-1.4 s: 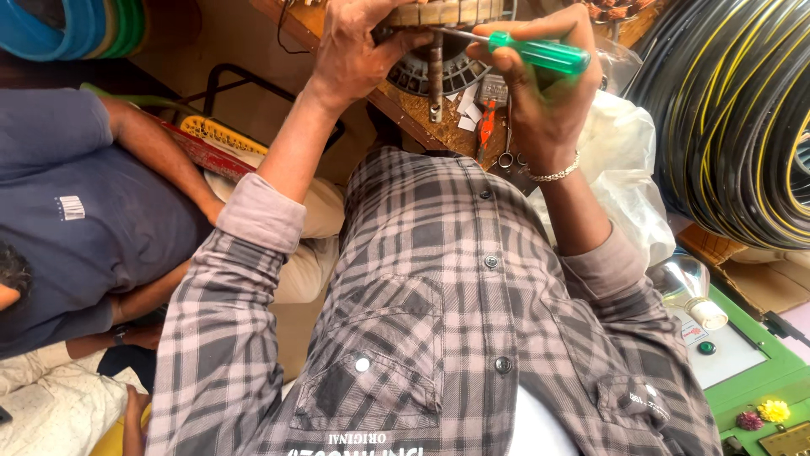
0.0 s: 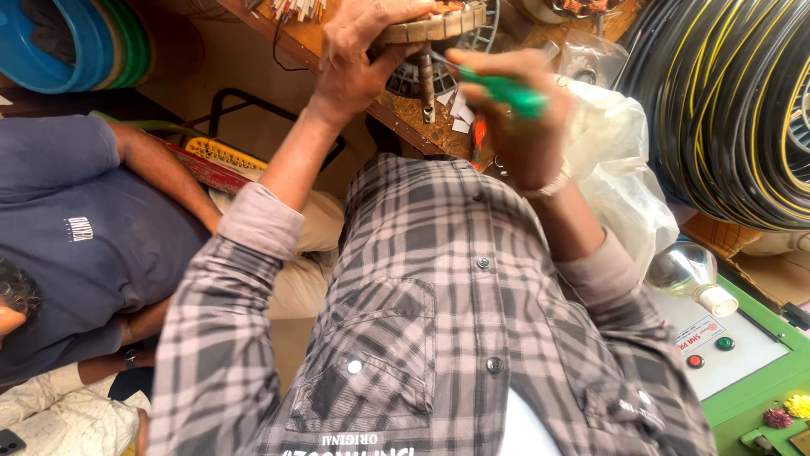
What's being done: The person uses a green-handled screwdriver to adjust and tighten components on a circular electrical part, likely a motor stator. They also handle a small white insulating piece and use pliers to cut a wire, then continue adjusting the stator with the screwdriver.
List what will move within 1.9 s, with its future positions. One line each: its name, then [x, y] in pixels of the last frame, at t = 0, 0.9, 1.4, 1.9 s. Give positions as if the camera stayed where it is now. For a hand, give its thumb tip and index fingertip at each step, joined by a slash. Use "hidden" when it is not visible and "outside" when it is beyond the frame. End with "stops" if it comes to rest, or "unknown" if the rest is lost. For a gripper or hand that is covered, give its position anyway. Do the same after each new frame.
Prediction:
motor stator with shaft: [428, 25] [419, 26] [412, 34] [413, 18]
right hand: [468, 94]/[482, 73] [438, 39]/outside [431, 52]/[433, 8] [429, 94]/[475, 12]

